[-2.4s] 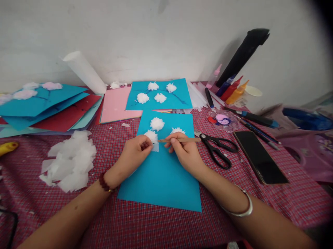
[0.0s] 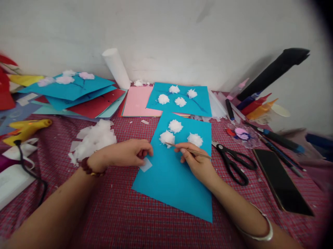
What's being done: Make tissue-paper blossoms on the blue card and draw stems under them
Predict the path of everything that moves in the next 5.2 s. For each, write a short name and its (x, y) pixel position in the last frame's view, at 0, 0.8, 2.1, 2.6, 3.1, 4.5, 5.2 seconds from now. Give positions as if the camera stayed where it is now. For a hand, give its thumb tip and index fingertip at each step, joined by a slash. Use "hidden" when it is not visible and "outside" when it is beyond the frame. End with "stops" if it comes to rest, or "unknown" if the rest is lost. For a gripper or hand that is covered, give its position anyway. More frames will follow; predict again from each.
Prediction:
wooden craft stick: (188, 150) (187, 151) (189, 150) (193, 150) (182, 163) (194, 151) (194, 151)
small white tissue square: (146, 165) (146, 161) (153, 146) (153, 147) (154, 144) (162, 154) (168, 147)
left hand: (143, 162)/(151, 159) (144, 157)/(141, 159) (151, 144)/(150, 145) (153, 149)/(154, 151) (155, 144)/(150, 149) (163, 153)/(164, 159) (166, 150)/(159, 152)
right hand: (181, 149)/(175, 147) (181, 150)/(175, 148) (182, 149)/(175, 147) (187, 147)/(181, 148) (175, 161)/(168, 161) (185, 149)/(179, 150) (185, 150)/(179, 150)

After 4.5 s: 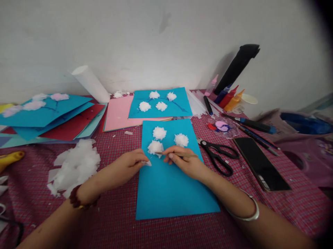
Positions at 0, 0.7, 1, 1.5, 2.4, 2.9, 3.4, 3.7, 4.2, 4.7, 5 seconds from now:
wooden craft stick: (177, 154) (178, 155) (178, 154) (188, 155) (168, 182) (160, 184) (169, 172) (182, 161) (184, 146) (181, 144) (181, 140)
small white tissue square: (148, 163) (152, 155) (156, 172) (156, 155) (154, 155) (156, 155) (155, 156) (152, 150) (133, 141) (114, 164) (114, 164)
left hand: (148, 162)/(151, 168) (151, 159)/(145, 162) (155, 170)/(148, 174) (153, 155)/(147, 158) (150, 154)/(149, 154) (151, 154)/(149, 154) (148, 154)/(149, 154) (148, 151)/(148, 151) (136, 141)/(132, 146) (145, 154)/(157, 153) (143, 147)/(147, 148)
right hand: (169, 154)/(164, 156) (170, 154)/(164, 156) (170, 155)/(164, 155) (177, 153)/(172, 156) (162, 174)/(160, 175) (158, 176)/(157, 177) (167, 175)/(162, 178) (176, 158)/(175, 168) (187, 143)/(179, 148) (182, 140)/(177, 146) (186, 139)/(178, 143)

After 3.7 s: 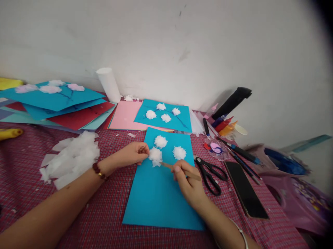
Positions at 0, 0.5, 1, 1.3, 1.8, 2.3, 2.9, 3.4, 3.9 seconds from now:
blue card with three white blossoms: (164, 175) (164, 175) (164, 175) (164, 175) (164, 175) (164, 175) (164, 175) (166, 176) (172, 185)
wooden craft stick: (181, 171) (185, 157) (181, 155) (182, 152) (186, 158) (171, 151) (190, 186) (202, 208) (216, 196)
small white tissue square: (151, 156) (137, 143) (112, 161) stops
left hand: (149, 156)/(148, 156) (141, 143)/(136, 148) (146, 158)/(156, 159) (145, 151)/(149, 153) (159, 160)/(161, 151) (135, 134)/(137, 133) (127, 181)/(129, 181) (141, 182)/(141, 172) (137, 181)/(143, 182)
right hand: (176, 167)/(173, 176) (188, 155)/(180, 158) (183, 152)/(177, 156) (185, 152)/(178, 154) (184, 153)/(181, 164) (172, 150)/(166, 152) (189, 194)/(181, 186) (210, 216)/(198, 205) (235, 205)/(227, 199)

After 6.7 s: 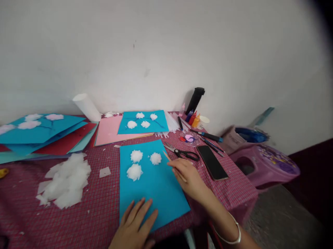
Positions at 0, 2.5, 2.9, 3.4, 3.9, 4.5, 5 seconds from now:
blue card with three white blossoms: (149, 181) (149, 181) (149, 181) (149, 181) (147, 172) (105, 142) (120, 142)
wooden craft stick: (175, 167) (178, 181) stops
yellow hot glue gun: (3, 173) hidden (165, 173) (169, 167) (168, 167) (145, 147) (150, 148)
right hand: (176, 169)/(168, 166) outside outside/(152, 221) (176, 206)/(173, 191) (174, 212)/(171, 193) (132, 175)/(133, 166) (134, 177)/(135, 168)

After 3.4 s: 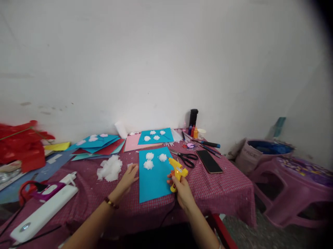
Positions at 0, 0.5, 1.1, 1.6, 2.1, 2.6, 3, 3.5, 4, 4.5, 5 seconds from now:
blue card with three white blossoms: (156, 172) (157, 164) (133, 144) (140, 145) (139, 144) (141, 144) (143, 145) stops
yellow hot glue gun: (177, 171) (176, 170) (153, 154) (155, 156) (156, 156) (156, 155) (152, 158) (158, 153) (159, 151) (155, 149) (153, 153)
left hand: (138, 165)/(139, 165) (152, 164)/(153, 161) (124, 149)/(125, 146) (133, 155)/(135, 150) (131, 154)/(132, 150) (131, 154)/(132, 149) (134, 155)/(135, 151) stops
right hand: (173, 174)/(173, 171) (172, 176)/(172, 171) (148, 157)/(148, 154) (149, 161)/(150, 158) (149, 161)/(150, 158) (149, 160)/(151, 157) (146, 163)/(147, 159) (150, 158)/(151, 156) (152, 155)/(153, 153) (148, 154)/(149, 151) (147, 158)/(148, 154)

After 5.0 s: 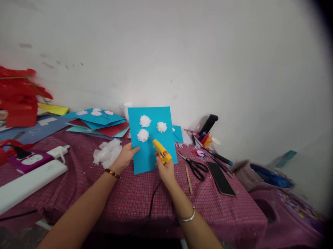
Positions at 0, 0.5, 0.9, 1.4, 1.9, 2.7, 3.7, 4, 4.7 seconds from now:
yellow hot glue gun: (162, 151) (162, 153) (169, 151) (166, 151) (166, 152) (165, 153) (166, 153) (167, 153) (162, 155)
right hand: (157, 156)/(158, 151) (158, 158)/(159, 153) (164, 155)/(163, 153) (161, 156)/(161, 154) (161, 157)/(160, 154) (160, 158)/(159, 155) (161, 157)/(160, 155) (161, 156)/(161, 156) (157, 160)/(158, 156)

